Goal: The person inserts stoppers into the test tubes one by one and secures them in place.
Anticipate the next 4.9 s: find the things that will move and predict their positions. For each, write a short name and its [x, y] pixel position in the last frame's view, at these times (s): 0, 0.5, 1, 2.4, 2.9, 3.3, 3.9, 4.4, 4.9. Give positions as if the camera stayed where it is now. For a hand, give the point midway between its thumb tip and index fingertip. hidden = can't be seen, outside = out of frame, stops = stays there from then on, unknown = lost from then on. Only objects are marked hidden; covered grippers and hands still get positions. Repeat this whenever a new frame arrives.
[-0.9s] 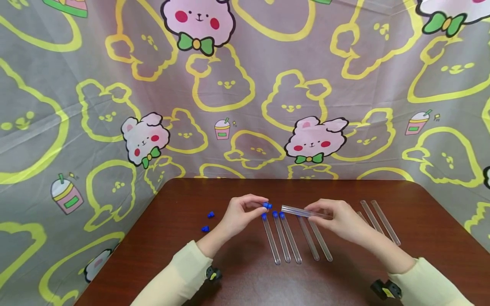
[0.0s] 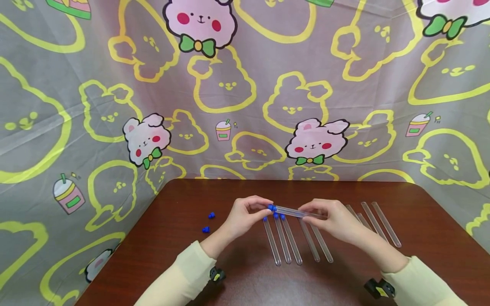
clear test tube: [304, 214] [304, 215] [303, 216] [301, 220] [302, 220] [303, 221] [309, 217] [317, 213] [325, 215]
blue stopper: [272, 207] [272, 209] [272, 211] [271, 219] [272, 219] [274, 218] [281, 213] [291, 207] [300, 203]
left hand: [272, 209] [273, 210] [273, 213] [271, 218] [273, 218] [270, 218] [265, 222] [255, 222] [245, 229]
right hand: [301, 217] [300, 217] [299, 217] [298, 223] [299, 223] [301, 223] [309, 220] [318, 215] [324, 217]

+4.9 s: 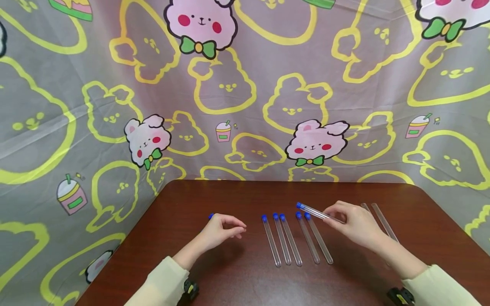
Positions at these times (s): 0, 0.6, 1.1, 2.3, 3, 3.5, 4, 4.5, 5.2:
clear test tube: [325, 217] [333, 221] [333, 224] [332, 236] stops
blue stopper: [299, 205] [309, 199] [312, 201] [317, 214] stops
left hand: [245, 230] [238, 229] [235, 229] [233, 229] [221, 226] [219, 227] [223, 228] [225, 234] [224, 238]
right hand: [324, 219] [329, 219] [329, 220] [327, 231] [327, 222] [330, 220] [340, 224] [350, 226] [352, 227]

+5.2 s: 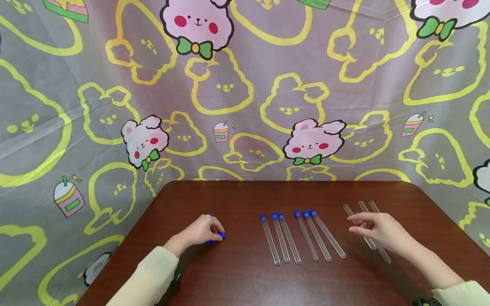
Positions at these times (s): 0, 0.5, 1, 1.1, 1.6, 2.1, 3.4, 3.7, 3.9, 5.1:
blue stopper: [222, 235] [220, 227] [220, 215] [220, 214] [225, 214] [234, 220] [249, 229] [251, 228] [252, 229] [258, 219]
clear test tube: [360, 226] [360, 226] [360, 226] [360, 226] [360, 226] [360, 226] [357, 223] [356, 223] [355, 223] [337, 213]
left hand: [223, 238] [221, 229] [222, 217] [222, 216] [227, 215] [236, 222] [251, 231] [253, 231] [254, 231] [260, 221]
right hand: [350, 225] [350, 225] [350, 222] [350, 222] [352, 219] [350, 217] [353, 222] [351, 224] [350, 224] [335, 215]

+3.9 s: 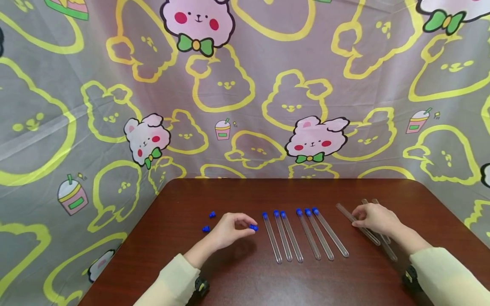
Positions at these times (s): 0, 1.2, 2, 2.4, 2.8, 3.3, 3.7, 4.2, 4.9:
blue stopper: [253, 228] [260, 218] [266, 211] [270, 209] [273, 208] [274, 210] [274, 210] [274, 207] [274, 216]
clear test tube: [358, 224] [342, 213] [319, 213] [311, 215] [308, 215] [305, 215] [305, 214] [305, 211] [303, 218]
left hand: [256, 230] [262, 220] [268, 213] [270, 210] [272, 208] [274, 212] [275, 210] [275, 207] [276, 216]
right hand: [353, 223] [338, 214] [318, 216] [309, 218] [306, 217] [304, 216] [305, 215] [302, 213] [304, 220]

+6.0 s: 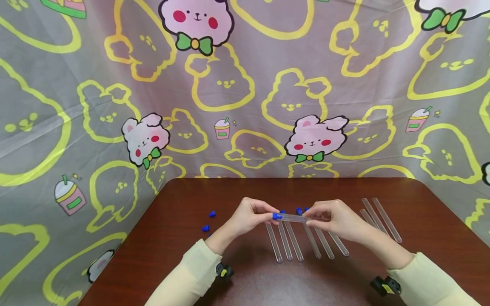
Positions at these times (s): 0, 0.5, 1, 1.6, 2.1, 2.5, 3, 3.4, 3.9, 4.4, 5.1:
blue stopper: [276, 217] [276, 216] [288, 208] [308, 200] [317, 198] [322, 201] [325, 206] [328, 209] stops
clear test tube: [305, 220] [305, 222] [315, 220] [336, 220] [344, 221] [348, 224] [347, 228] stops
left hand: [277, 215] [275, 215] [262, 215] [249, 221] [239, 222] [233, 222] [230, 224] [226, 225] [223, 222] [212, 222] [213, 233]
right hand: [305, 223] [305, 225] [315, 223] [330, 219] [337, 218] [341, 220] [341, 224] [341, 225] [338, 226] [337, 223] [338, 218]

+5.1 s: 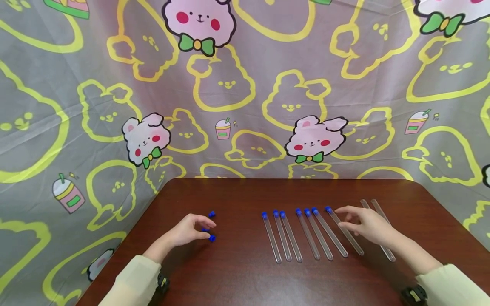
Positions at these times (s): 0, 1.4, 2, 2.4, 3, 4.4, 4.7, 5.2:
blue stopper: [212, 238] [213, 238] [216, 227] [219, 221] [227, 217] [256, 217] [261, 218] [273, 221]
clear test tube: [381, 244] [381, 244] [381, 244] [381, 244] [381, 244] [381, 244] [381, 244] [376, 235]
left hand: [212, 232] [215, 240] [219, 229] [222, 224] [230, 219] [259, 219] [264, 220] [275, 222]
right hand: [338, 219] [346, 222] [351, 218] [354, 217] [357, 214] [364, 220] [368, 226] [367, 230]

